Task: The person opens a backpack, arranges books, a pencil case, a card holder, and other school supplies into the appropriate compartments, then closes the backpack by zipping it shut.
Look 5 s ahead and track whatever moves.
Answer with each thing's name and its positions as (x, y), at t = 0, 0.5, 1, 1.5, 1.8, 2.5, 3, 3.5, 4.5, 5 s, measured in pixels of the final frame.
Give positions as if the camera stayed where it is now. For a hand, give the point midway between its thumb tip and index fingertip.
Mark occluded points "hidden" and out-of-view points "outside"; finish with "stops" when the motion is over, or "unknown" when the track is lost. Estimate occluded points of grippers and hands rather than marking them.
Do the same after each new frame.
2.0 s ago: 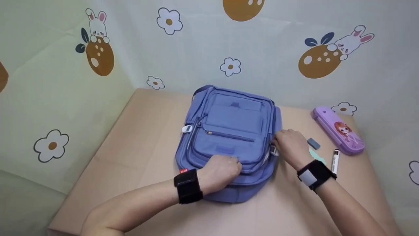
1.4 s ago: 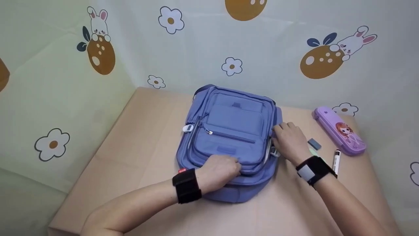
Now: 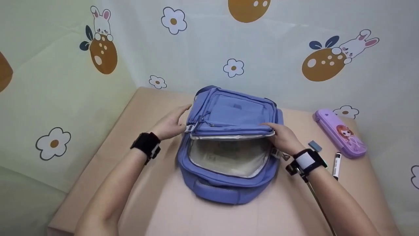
mint green pencil sharpener: (318, 165) (318, 165) (318, 165) (318, 165) (318, 165) (318, 165) (310, 167) (295, 145) (219, 136) (223, 138)
left hand: (189, 116) (208, 115) stops
right hand: (260, 131) (262, 125) (262, 124) (262, 121) (267, 122) (305, 168) (305, 168) (289, 147) (213, 137) (235, 132)

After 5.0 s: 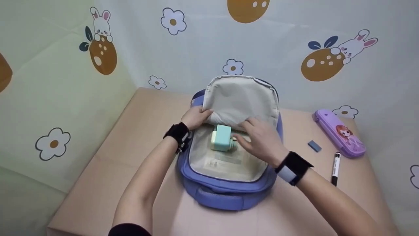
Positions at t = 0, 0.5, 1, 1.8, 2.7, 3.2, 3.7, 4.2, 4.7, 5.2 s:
purple cartoon pencil case: (340, 133) (333, 126) (336, 129) (345, 111) (265, 145) (257, 150) (245, 144) (244, 144) (248, 150) (248, 150)
right hand: (235, 132) (325, 118) (338, 134) (346, 119) (270, 154) (257, 153) (244, 145) (240, 141) (277, 108) (278, 128)

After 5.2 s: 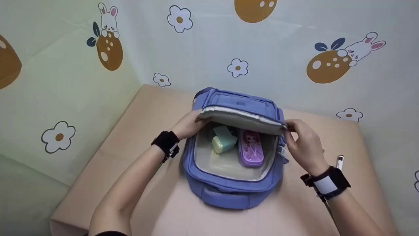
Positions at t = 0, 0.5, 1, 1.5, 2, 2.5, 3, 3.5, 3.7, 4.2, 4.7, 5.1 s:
left hand: (210, 117) (209, 141) (209, 168) (209, 175) (246, 173) (262, 175) (259, 175) (259, 175) (258, 175) (236, 175) (224, 175) (225, 173)
right hand: (282, 128) (278, 149) (271, 168) (268, 175) (276, 159) (277, 138) (279, 146) (277, 167) (277, 167) (275, 167) (276, 169) (273, 186)

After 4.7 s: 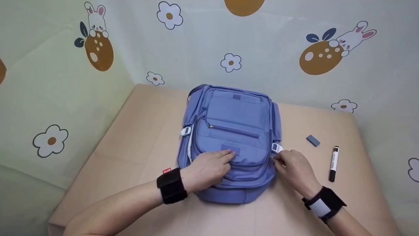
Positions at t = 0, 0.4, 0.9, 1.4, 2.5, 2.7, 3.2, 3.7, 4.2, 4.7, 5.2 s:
left hand: (221, 171) (221, 169) (220, 170) (205, 169) (200, 164) (209, 171) (214, 176) (205, 176) (184, 161) stops
right hand: (272, 163) (269, 179) (256, 185) (258, 187) (213, 179) (215, 179) (226, 180) (231, 178) (233, 174) (221, 172) (208, 168)

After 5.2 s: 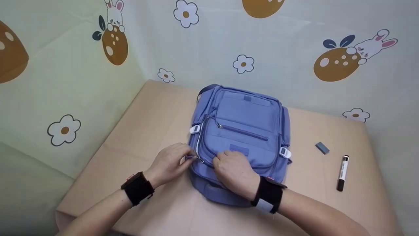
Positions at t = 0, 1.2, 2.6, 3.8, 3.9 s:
left hand: (192, 160) (189, 136) (201, 111) (206, 113) (206, 115)
right hand: (216, 168) (209, 164) (203, 158) (212, 153) (213, 153)

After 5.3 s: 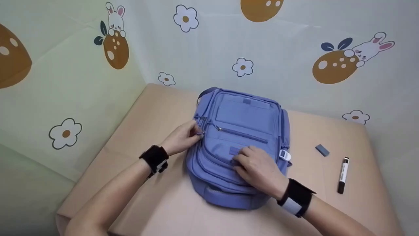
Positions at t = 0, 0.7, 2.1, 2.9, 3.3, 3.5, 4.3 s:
left hand: (198, 137) (197, 139) (198, 155) (227, 171) (235, 175) (225, 169) (207, 158)
right hand: (231, 166) (249, 169) (267, 171) (268, 169) (267, 169) (268, 169) (241, 175)

